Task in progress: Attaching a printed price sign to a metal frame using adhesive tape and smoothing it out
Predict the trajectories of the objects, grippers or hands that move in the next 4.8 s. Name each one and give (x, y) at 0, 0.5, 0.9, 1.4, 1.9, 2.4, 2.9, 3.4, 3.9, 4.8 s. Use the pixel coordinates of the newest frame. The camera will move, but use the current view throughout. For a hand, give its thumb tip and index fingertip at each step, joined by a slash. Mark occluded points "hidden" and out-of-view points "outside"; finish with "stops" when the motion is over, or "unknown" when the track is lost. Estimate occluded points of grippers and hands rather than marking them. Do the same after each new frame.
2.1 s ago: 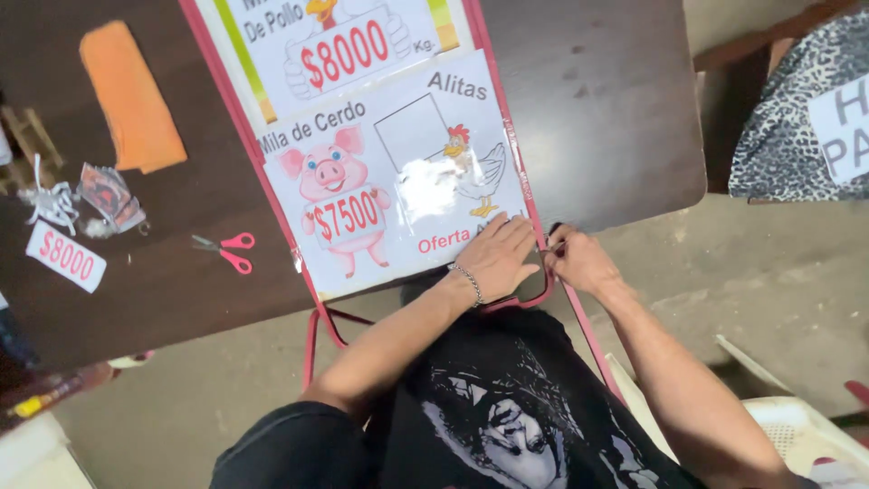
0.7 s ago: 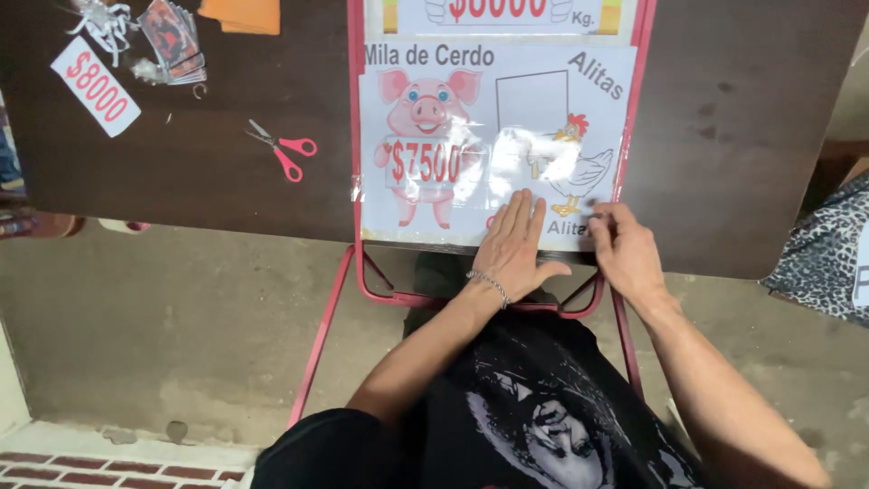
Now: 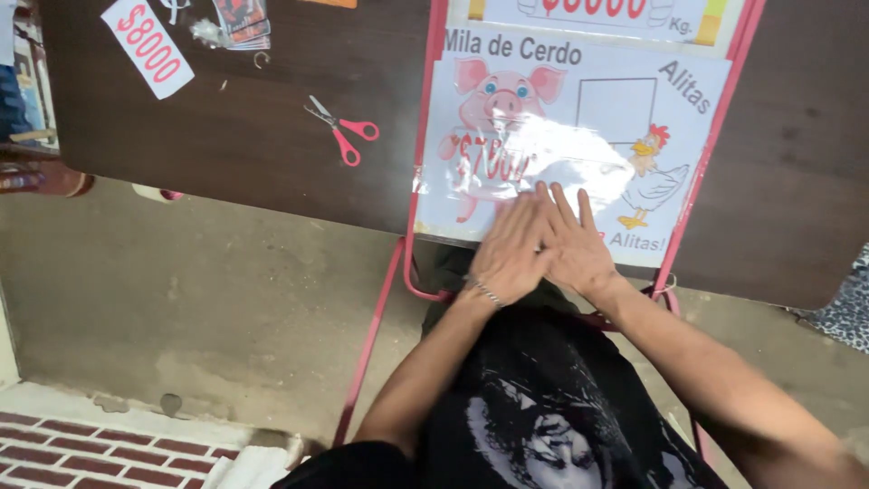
left hand: (555, 248)/(545, 202) (565, 263)/(546, 196) (558, 257)/(531, 183) (527, 233)/(486, 172) (516, 219)/(484, 172) (529, 241)/(495, 198) (521, 236)/(490, 191) (504, 213)/(471, 174) (492, 210)/(456, 178) (486, 205)/(447, 175)

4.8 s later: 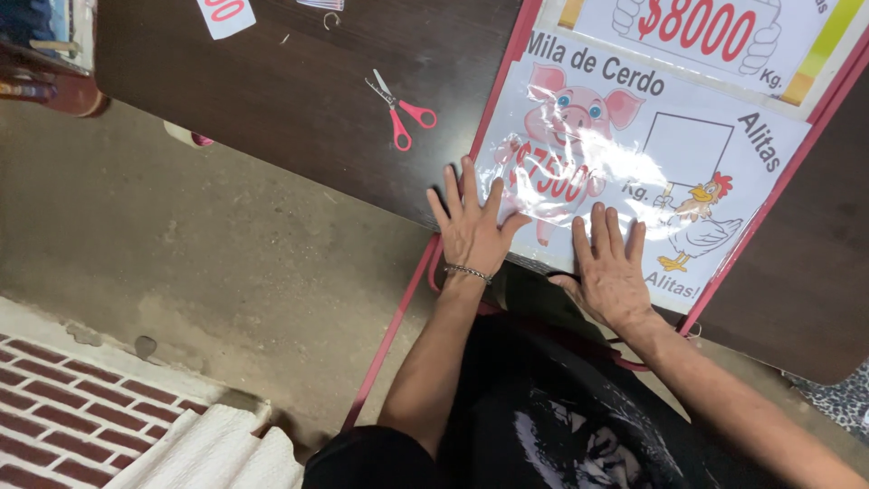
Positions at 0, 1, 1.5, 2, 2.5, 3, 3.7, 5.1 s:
left hand: (530, 217)/(496, 178) (442, 287)/(431, 259) (460, 181)/(453, 161) (465, 178)/(453, 160) (473, 177)/(469, 168) (463, 173)/(470, 171) (461, 172)/(467, 175) (461, 177)/(465, 183)
right hand: (548, 280)/(575, 219) (540, 242)/(564, 200) (508, 220)/(519, 179) (475, 211)/(482, 157) (459, 201)/(479, 159) (454, 196)/(478, 153) (455, 190)/(470, 147) (455, 192)/(473, 145)

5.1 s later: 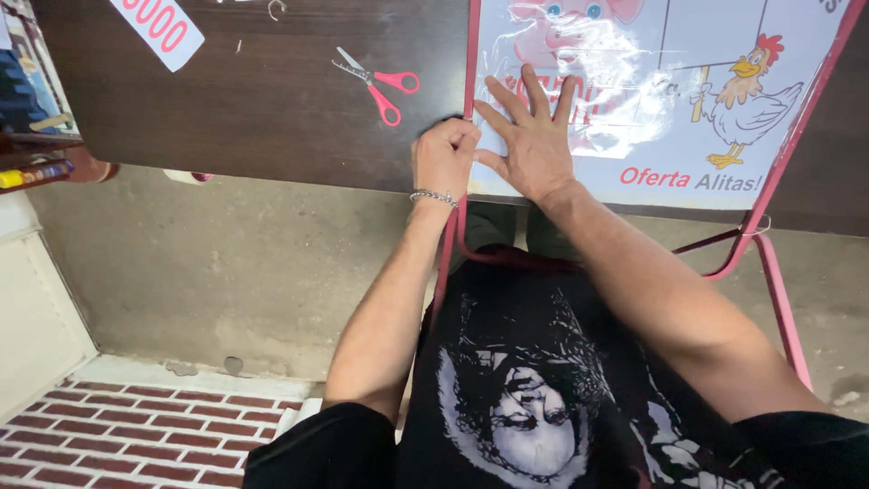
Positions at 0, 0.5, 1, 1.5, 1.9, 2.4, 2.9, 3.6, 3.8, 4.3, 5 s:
strip of clear adhesive tape: (606, 137) (605, 136) (605, 137) (605, 137) (608, 137) (607, 141) (592, 142) (582, 144) (584, 144) stops
left hand: (470, 137)/(476, 142) (470, 133)/(474, 137) (468, 133)/(474, 136) (466, 133)/(473, 135) (468, 136)/(474, 131) (470, 124)/(465, 121) (488, 154)/(484, 116) (477, 150)/(469, 141) (472, 146)/(472, 145) (458, 144)/(472, 141) (485, 156)/(477, 134)
right hand: (468, 158)/(473, 98) (467, 157)/(474, 99) (466, 157)/(474, 99) (465, 156)/(475, 100) (471, 169)/(485, 87) (479, 150)/(488, 133) (491, 149)/(498, 151) (494, 144)/(497, 164) stops

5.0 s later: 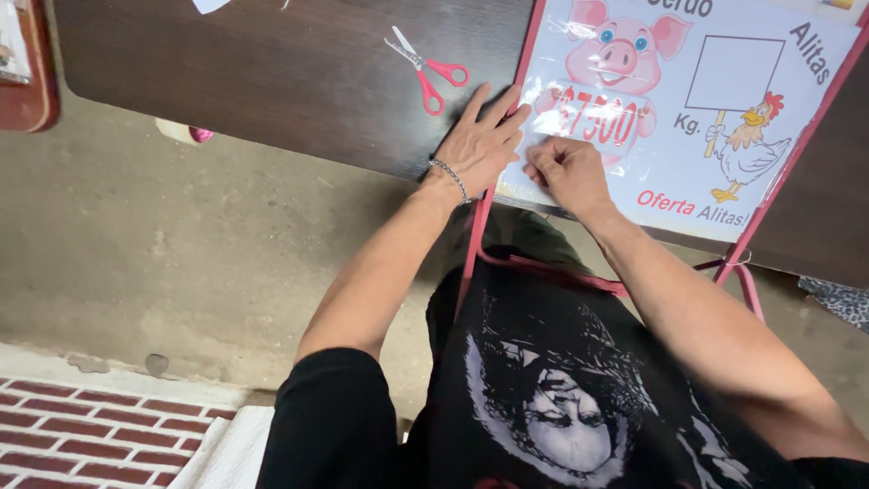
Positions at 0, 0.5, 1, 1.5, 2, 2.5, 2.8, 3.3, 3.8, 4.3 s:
left hand: (516, 156)/(513, 133) (512, 153)/(511, 135) (502, 144)/(510, 137) stops

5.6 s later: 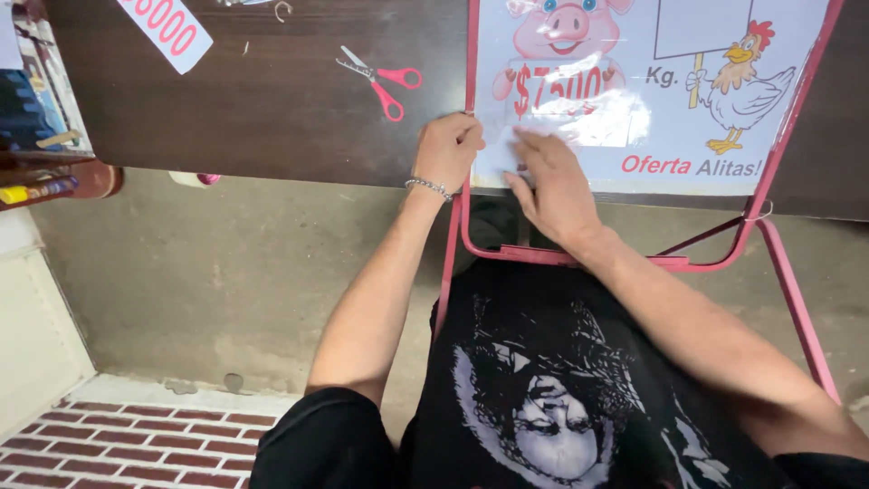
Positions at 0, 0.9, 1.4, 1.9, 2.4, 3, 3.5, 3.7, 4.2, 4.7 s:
left hand: (480, 133)/(483, 133) (471, 128)/(472, 143) (471, 125)/(474, 139) (466, 125)/(474, 133) (470, 127)/(475, 134) (469, 127)/(471, 119) (478, 126)/(475, 104) (477, 126)/(474, 102) stops
right hand: (504, 175)/(509, 148) (457, 185)/(515, 112) (453, 181)/(509, 112) (445, 176)/(511, 112) (466, 173)/(500, 126) (483, 175)/(499, 143) (487, 163)/(495, 138) (488, 162)/(495, 135) (492, 164)/(495, 130) (492, 163)/(489, 126)

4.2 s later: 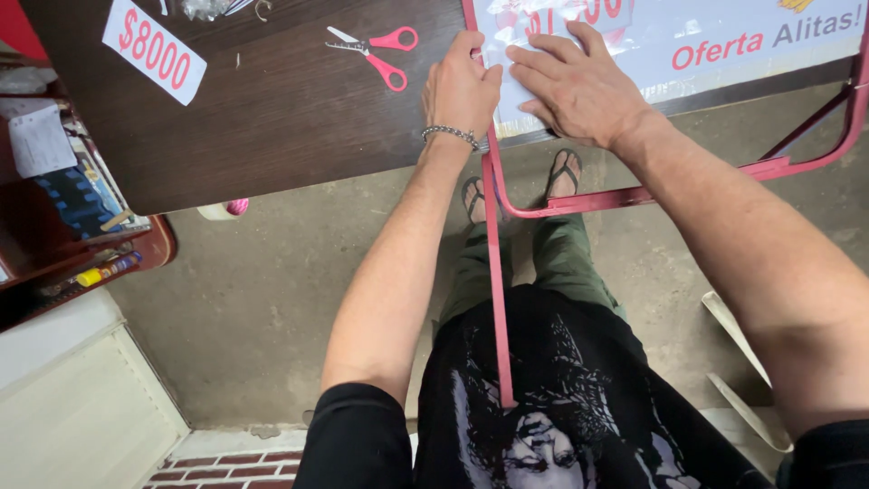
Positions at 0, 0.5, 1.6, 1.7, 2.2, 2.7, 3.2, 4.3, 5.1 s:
left hand: (491, 70)/(480, 42) (485, 73)/(476, 47) (478, 72)/(485, 87) (476, 71)/(485, 88) (485, 56)/(476, 78) (488, 51)/(476, 81) (490, 50)/(480, 81) (482, 54)/(476, 86) (481, 56)/(479, 82)
right hand: (521, 106)/(515, 68) (520, 105)/(507, 64) (471, 128)/(509, 44) (471, 129)/(509, 44) (469, 131)/(503, 45) (456, 131)/(496, 42) (459, 128)/(495, 42) (462, 136)/(489, 46) (465, 154)/(486, 53)

